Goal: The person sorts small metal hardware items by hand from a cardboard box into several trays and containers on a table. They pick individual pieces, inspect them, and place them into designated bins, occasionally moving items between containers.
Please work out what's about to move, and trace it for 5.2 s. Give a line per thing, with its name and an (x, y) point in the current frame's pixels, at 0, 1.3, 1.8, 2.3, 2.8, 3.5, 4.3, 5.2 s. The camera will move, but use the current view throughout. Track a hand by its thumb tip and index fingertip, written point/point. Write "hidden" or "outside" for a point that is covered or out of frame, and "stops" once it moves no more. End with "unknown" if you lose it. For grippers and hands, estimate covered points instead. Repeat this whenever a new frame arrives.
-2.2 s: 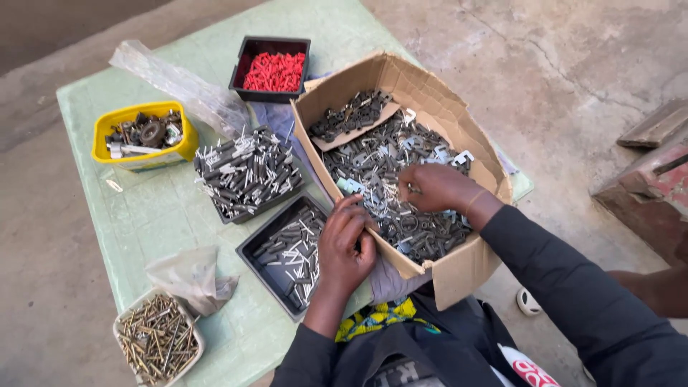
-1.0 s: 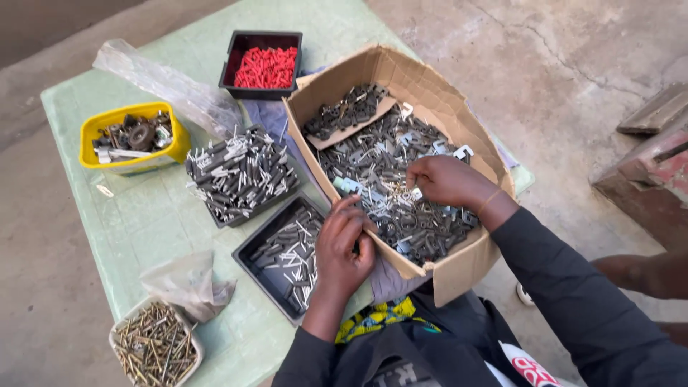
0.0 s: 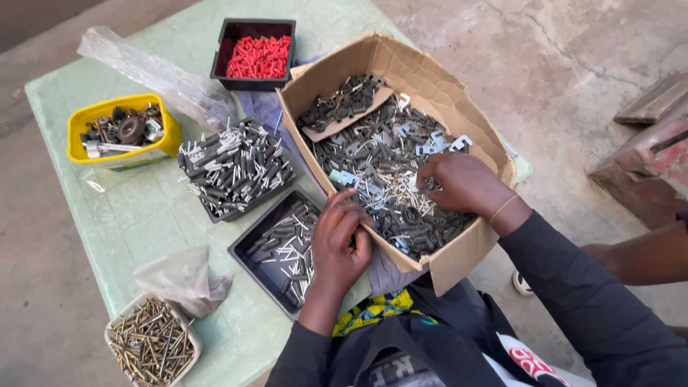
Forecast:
small bunch of metal screws: hidden hidden hidden hidden hidden hidden (410, 174) (388, 165)
left hand: (357, 223)/(369, 230) (357, 224)/(368, 229) (357, 223)/(370, 230) (358, 223)/(370, 230) (357, 223)/(371, 229) (358, 227)/(370, 230) (409, 173)/(411, 175) (386, 167)/(390, 163)
right hand: (430, 195)/(427, 187) (433, 193)/(424, 188) (419, 186)/(417, 185) (418, 178)/(422, 180) (422, 172)/(419, 171) (415, 196)/(417, 190) (411, 184)/(413, 183) (415, 175)/(406, 177)

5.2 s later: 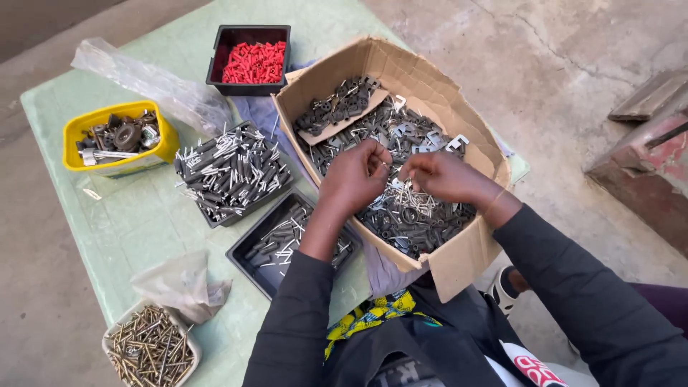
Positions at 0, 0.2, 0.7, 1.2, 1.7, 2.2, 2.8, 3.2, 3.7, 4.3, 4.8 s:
handful of small brass screws: hidden hidden hidden hidden hidden hidden hidden hidden (392, 174) (402, 183) (400, 190)
left hand: (382, 166)/(386, 162) (378, 170)/(386, 167) (380, 168)/(384, 166) (378, 167)/(385, 166) (375, 166)/(381, 163) (371, 182)/(375, 185) (366, 175)/(377, 171) (361, 171)/(374, 165) (365, 163)/(370, 143) (356, 158)/(372, 148) (357, 158)/(373, 147)
right hand: (412, 173)/(403, 176) (410, 196)/(408, 207) (417, 184)/(398, 173) (418, 169)/(400, 150) (423, 167)/(408, 159) (394, 149)/(388, 148) (395, 173)/(389, 167) (397, 184)/(396, 182) (384, 183)/(372, 169) (394, 198)/(396, 191) (391, 206)/(392, 199)

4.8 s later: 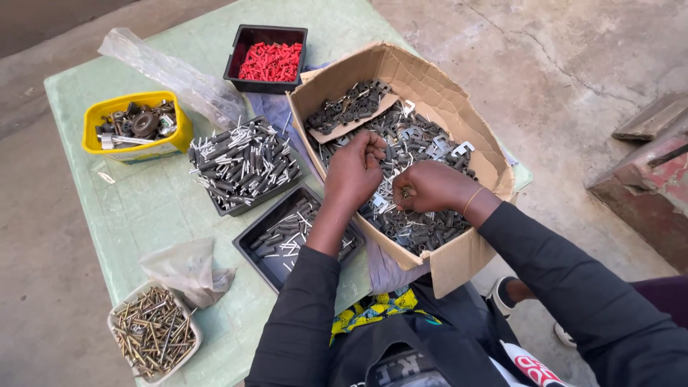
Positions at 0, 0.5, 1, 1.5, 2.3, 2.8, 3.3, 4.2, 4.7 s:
small bunch of metal screws: hidden (393, 162) (383, 155) (384, 156) (384, 158) (385, 157) (385, 155) (385, 155) (379, 133)
handful of small brass screws: (407, 191) (419, 172) (428, 164) (421, 191) (410, 193) (422, 182) (424, 180) hidden hidden
left hand: (368, 157)/(384, 148) (388, 165)/(394, 164) (384, 166)/(392, 152) (383, 166)/(391, 153) (384, 165)/(392, 156) (382, 165)/(391, 154) (382, 162)/(391, 152) (380, 164)/(390, 154) (383, 137)/(387, 122)
right hand: (398, 207)/(399, 200) (405, 162)/(403, 163) (418, 150)/(407, 140) (418, 201)/(417, 200) (403, 205)/(401, 198) (408, 170)/(406, 173) (411, 151)/(405, 156) (424, 194)/(429, 197) (424, 167)/(423, 169)

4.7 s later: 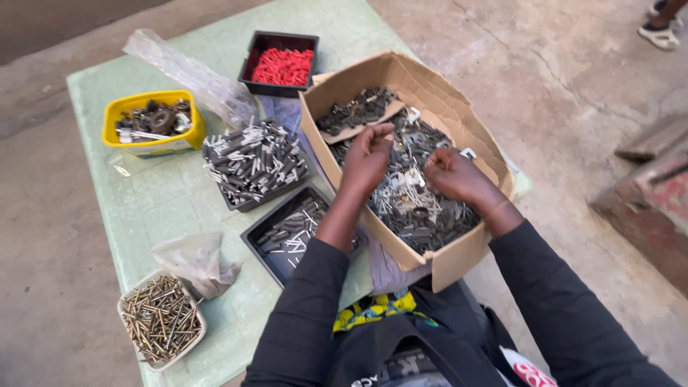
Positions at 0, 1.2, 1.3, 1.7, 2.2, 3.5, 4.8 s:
small bunch of metal screws: (385, 137) (73, 383) (60, 377) hidden hidden hidden hidden
left hand: (388, 140)/(392, 126) (69, 374)/(53, 365) (57, 364)/(52, 352) (139, 328)/(143, 292) (156, 302)/(127, 289) (70, 327)/(91, 306) (368, 168)/(370, 159)

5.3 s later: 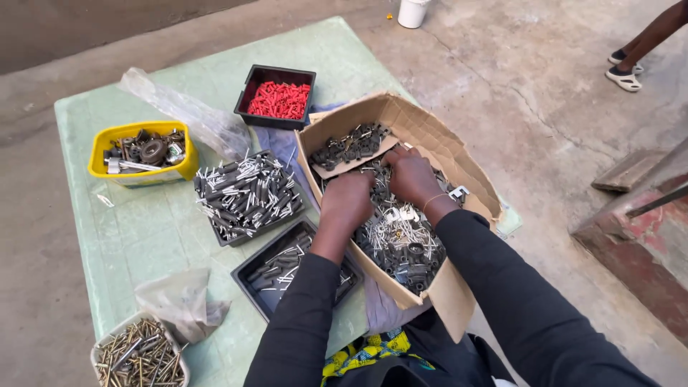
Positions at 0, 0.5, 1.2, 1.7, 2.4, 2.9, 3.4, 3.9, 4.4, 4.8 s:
right hand: (394, 171)/(385, 167) (392, 177)/(392, 172) (393, 243)/(390, 228) (395, 239)/(395, 228) (412, 199)/(415, 189) (395, 236)/(396, 227) (409, 207)/(412, 199) (384, 244)/(387, 236) (399, 207)/(393, 200) (388, 241)/(385, 226)

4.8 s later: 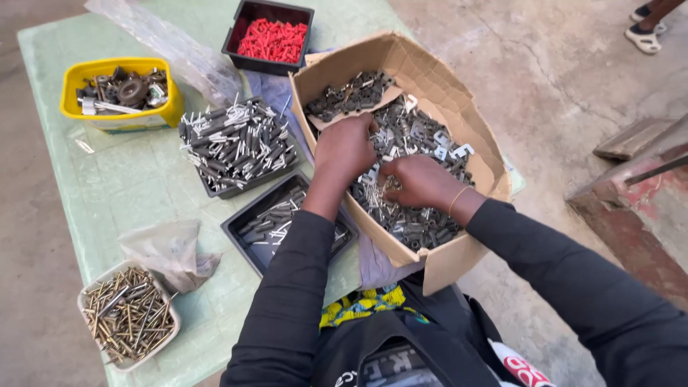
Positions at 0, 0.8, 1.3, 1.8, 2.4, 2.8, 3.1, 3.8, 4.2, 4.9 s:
small metal fastener: hidden (395, 152) (386, 138) (380, 135) hidden hidden hidden hidden hidden hidden
left hand: (367, 142)/(370, 133) (386, 154)/(385, 152) (388, 143)/(389, 140) (382, 139)/(384, 136) (379, 141)/(379, 138) (376, 143)/(376, 140) stops
right hand: (385, 196)/(383, 181) (401, 152)/(396, 152) (418, 132)/(415, 132) (408, 173)/(406, 168) (396, 178)/(395, 158) (402, 166)/(404, 155) (403, 172)/(403, 162) (407, 160)/(414, 160) (414, 148)/(413, 146) (404, 173)/(399, 173)

